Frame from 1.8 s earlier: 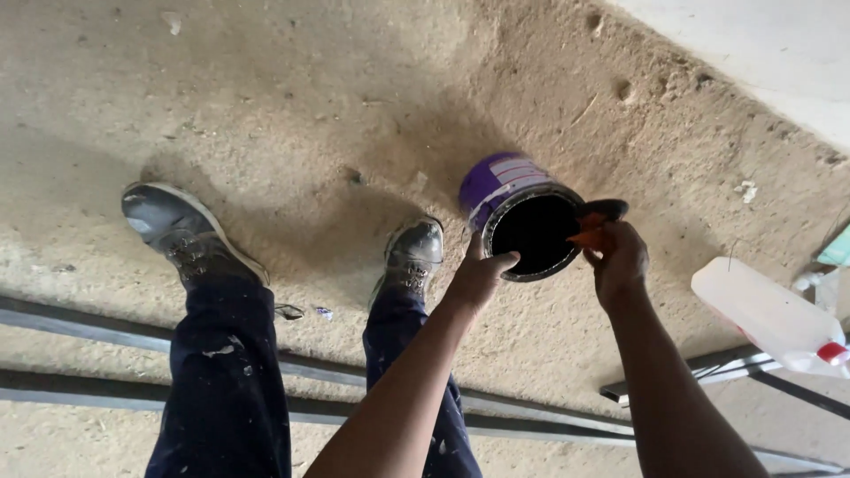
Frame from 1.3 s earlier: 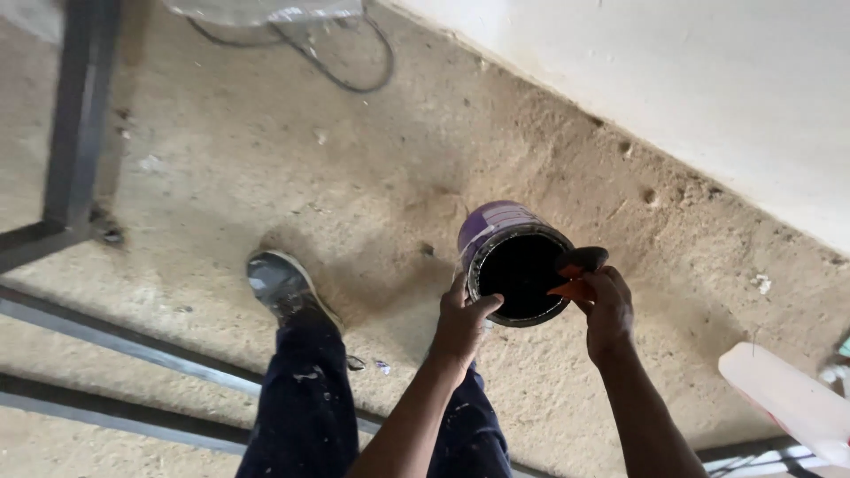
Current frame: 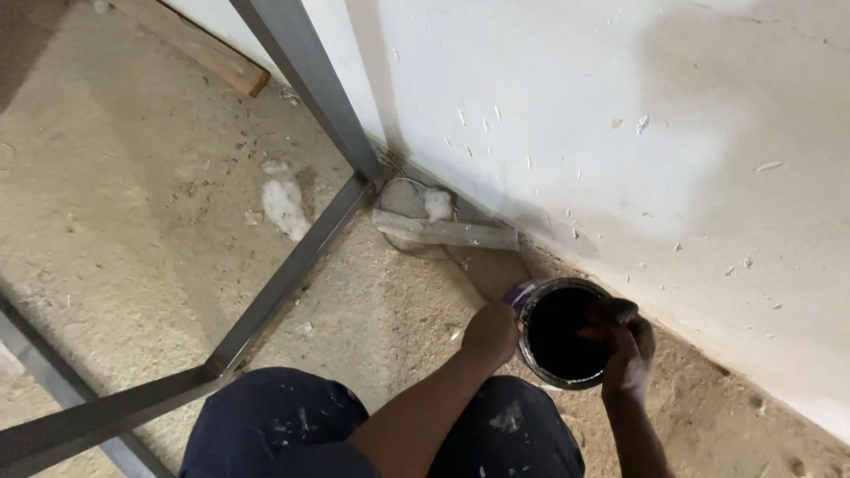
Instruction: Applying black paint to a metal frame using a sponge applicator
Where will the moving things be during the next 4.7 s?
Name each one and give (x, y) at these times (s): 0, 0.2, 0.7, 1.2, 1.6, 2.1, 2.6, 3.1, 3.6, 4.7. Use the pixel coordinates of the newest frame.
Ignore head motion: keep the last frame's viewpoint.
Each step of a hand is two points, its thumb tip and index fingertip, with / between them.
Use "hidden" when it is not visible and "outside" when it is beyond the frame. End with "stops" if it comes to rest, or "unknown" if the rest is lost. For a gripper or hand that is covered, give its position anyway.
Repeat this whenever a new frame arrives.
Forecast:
purple can of black paint: (560, 331) (559, 333) (559, 319) (559, 316) (558, 315) (556, 314) (558, 312) (559, 310) (559, 311) (568, 320)
orange sponge applicator: (607, 317) (607, 321) (562, 332) (560, 328) (559, 324) (558, 320) (543, 319) (547, 316) stops
left hand: (517, 325)/(510, 330) (511, 324)/(506, 329) (517, 316)/(505, 324) (513, 311)/(504, 320) (515, 311)/(504, 318) (515, 313)/(498, 317) (516, 311)/(496, 320) (518, 306)/(490, 311) (519, 307)/(490, 309) (459, 288)/(449, 313)
right hand: (614, 329)/(611, 316) (618, 337)/(621, 316) (557, 325)/(562, 313) (563, 307)/(564, 309) (564, 314)/(563, 318) (559, 305)/(572, 314) (544, 306)/(552, 315) (555, 306)/(556, 313) (561, 300)/(569, 310) (568, 300)/(570, 315)

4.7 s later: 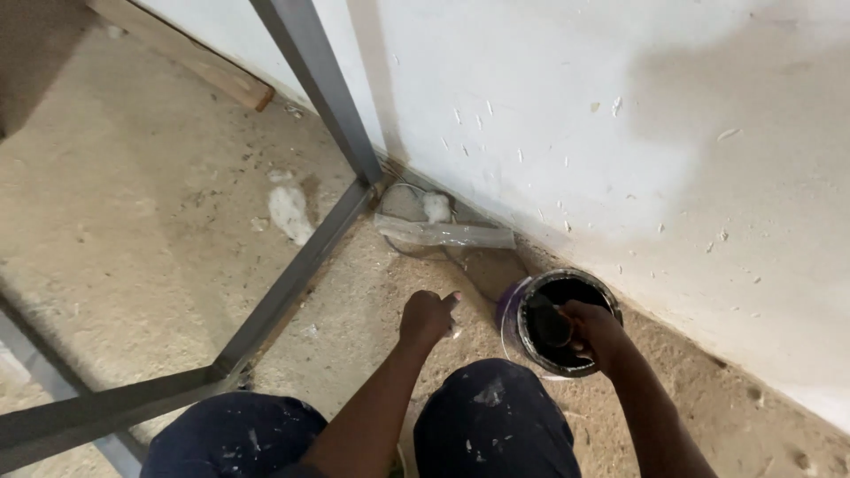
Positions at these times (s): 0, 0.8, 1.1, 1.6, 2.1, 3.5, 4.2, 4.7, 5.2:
orange sponge applicator: (551, 323) (398, 249) (376, 271) (368, 285) (371, 288) (384, 205) outside (319, 110) outside
clear plastic strip: (445, 234) (445, 234) (451, 243) (480, 267) (496, 295) stops
thin looped cable: (402, 218) (402, 218) (402, 218) (399, 237) (322, 257) stops
left hand: (457, 296)/(447, 322) (414, 286)/(414, 284) (388, 286)/(401, 288) (381, 299)/(393, 298) (385, 310)/(396, 317) (375, 298)/(358, 287) (377, 296)/(360, 278) (323, 280)/(316, 269) (216, 141)/(215, 128)
right hand: (566, 309)/(567, 323) (422, 254)/(417, 256) (416, 242)/(413, 243) (428, 282)/(420, 252) (392, 285)/(397, 309) (393, 202)/(390, 203) outside (338, 104)/(330, 99) outside

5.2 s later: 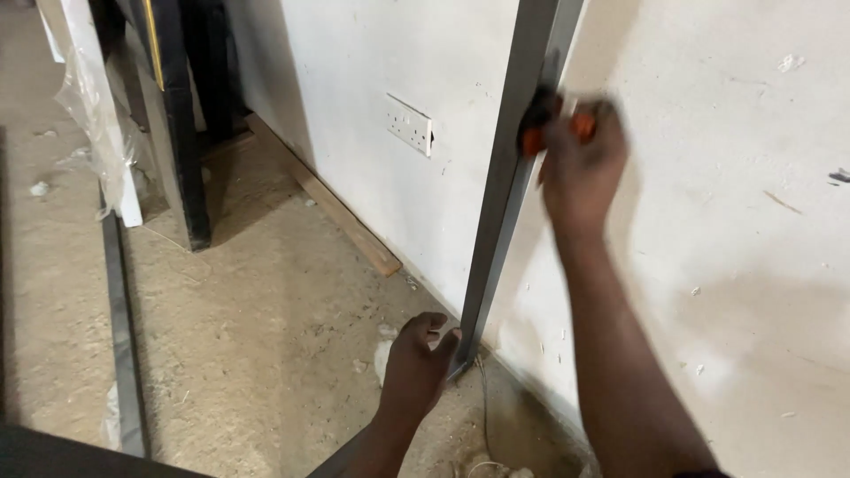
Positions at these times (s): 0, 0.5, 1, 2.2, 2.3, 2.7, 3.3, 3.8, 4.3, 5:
orange sponge applicator: (547, 123) (528, 185) (503, 266) outside outside outside outside (521, 400) outside outside
left hand: (454, 337)/(444, 324) (475, 314)/(472, 309) (475, 300)/(474, 293) (464, 255)/(459, 251) (465, 252)/(461, 247) (448, 239)/(454, 240) (451, 259)/(461, 269) (488, 324)/(495, 330) outside (625, 469)/(611, 461)
right hand: (556, 127)/(567, 117) (550, 171)/(539, 174) (519, 259)/(510, 259) outside outside (481, 214)/(483, 212) outside (519, 396)/(526, 386) outside outside

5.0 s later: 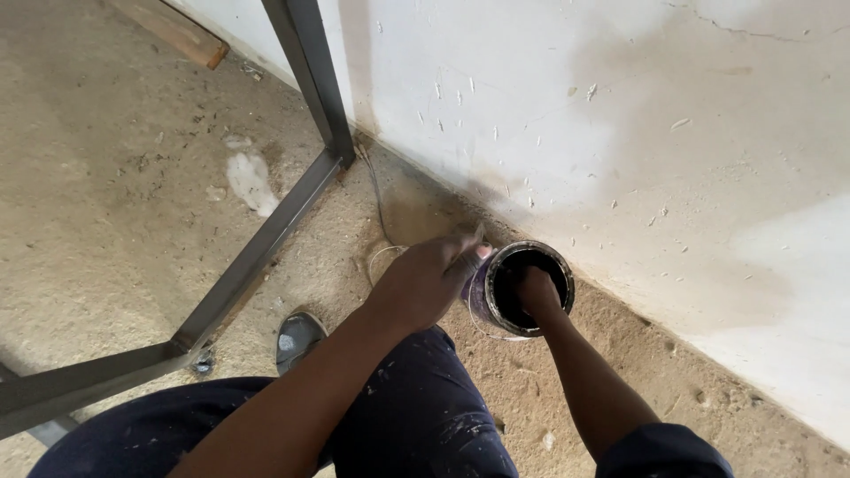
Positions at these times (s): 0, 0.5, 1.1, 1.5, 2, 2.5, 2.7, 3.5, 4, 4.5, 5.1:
orange sponge applicator: (519, 296) (517, 296) (517, 298) (514, 297) (522, 298) (237, 3) outside hidden hidden hidden outside
left hand: (478, 248)/(474, 238) (468, 247)/(459, 235) (464, 244)/(453, 233) (419, 256)/(414, 245) (389, 261)/(376, 271) (91, 124)/(128, 126) (15, 82)/(75, 89) (93, 54)/(132, 76) (39, 71)/(98, 86) (9, 96)/(71, 105) (102, 90)/(132, 103)
right hand: (526, 282)/(523, 288) (523, 278)/(530, 287) (518, 287)/(521, 293) (516, 281)/(521, 288) (520, 282)/(524, 293) (224, 18)/outside outside unknown

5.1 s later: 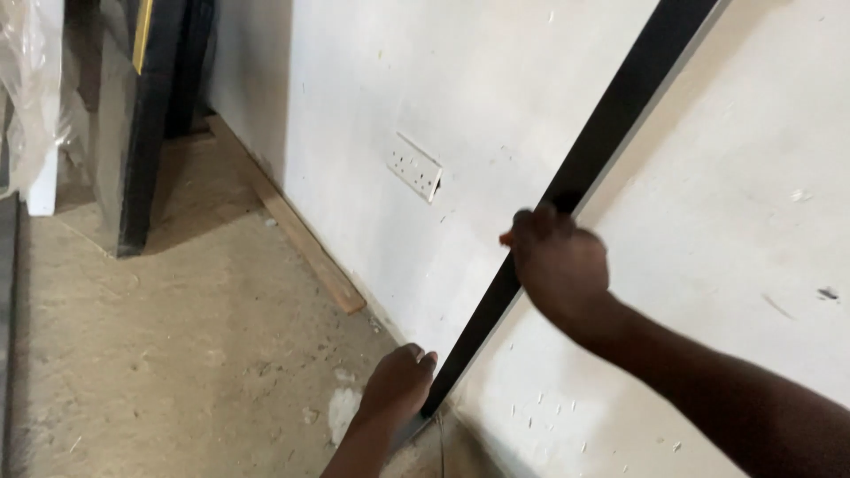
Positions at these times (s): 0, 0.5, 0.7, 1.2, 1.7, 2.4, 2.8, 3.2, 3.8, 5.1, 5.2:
orange sponge applicator: (515, 230) (646, 124) (532, 298) (561, 258) (474, 371) outside outside outside outside (487, 475) (470, 446)
left hand: (430, 357)/(421, 360) (441, 361)/(435, 364) (453, 375)/(460, 383) (471, 378)/(462, 373) (486, 407)/(477, 402) outside outside outside outside outside/(477, 458) outside/(465, 453)
right hand: (512, 233)/(527, 241) (642, 127)/(664, 111) (526, 304)/(534, 301) (579, 251)/(582, 262) (484, 372)/(485, 374) outside outside outside outside (502, 477)/(493, 459) (481, 448)/(476, 433)

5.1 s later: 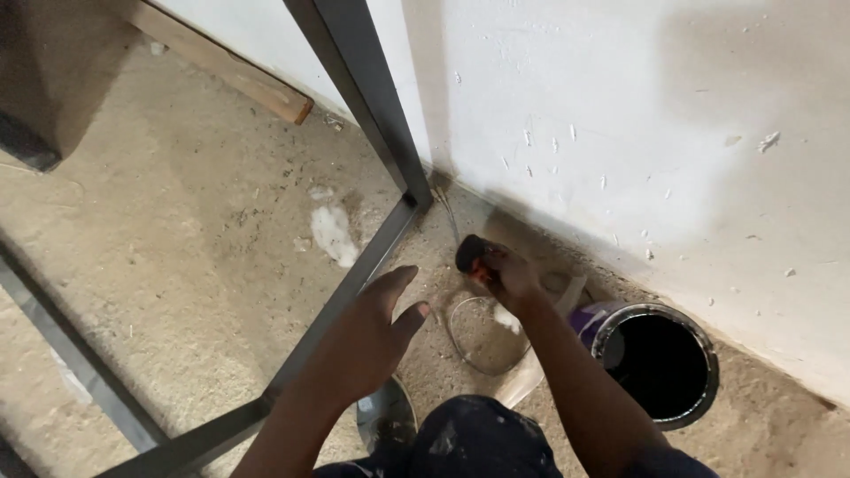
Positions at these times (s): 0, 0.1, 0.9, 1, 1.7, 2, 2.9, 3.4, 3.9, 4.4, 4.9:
orange sponge applicator: (474, 259) (456, 234) (401, 260) (420, 238) (395, 267) hidden hidden (407, 236) (373, 268) (346, 293) (275, 394)
left hand: (420, 310)/(411, 274) (402, 311)/(397, 272) (323, 300)/(316, 289) (303, 319)/(298, 307) (245, 378)/(257, 356) (212, 366)/(225, 342) (238, 385)/(252, 360) (276, 393)/(294, 374) (230, 388)/(255, 372) (274, 474)/(278, 476) outside
right hand: (489, 257)/(479, 241) (467, 233)/(461, 220) (412, 259)/(412, 254) (427, 234)/(427, 235) (398, 256)/(401, 261) (289, 374)/(293, 373) (368, 274)/(364, 264) (411, 241)/(411, 233) (340, 284)/(340, 284) (327, 294)/(337, 292) (273, 412)/(289, 398)

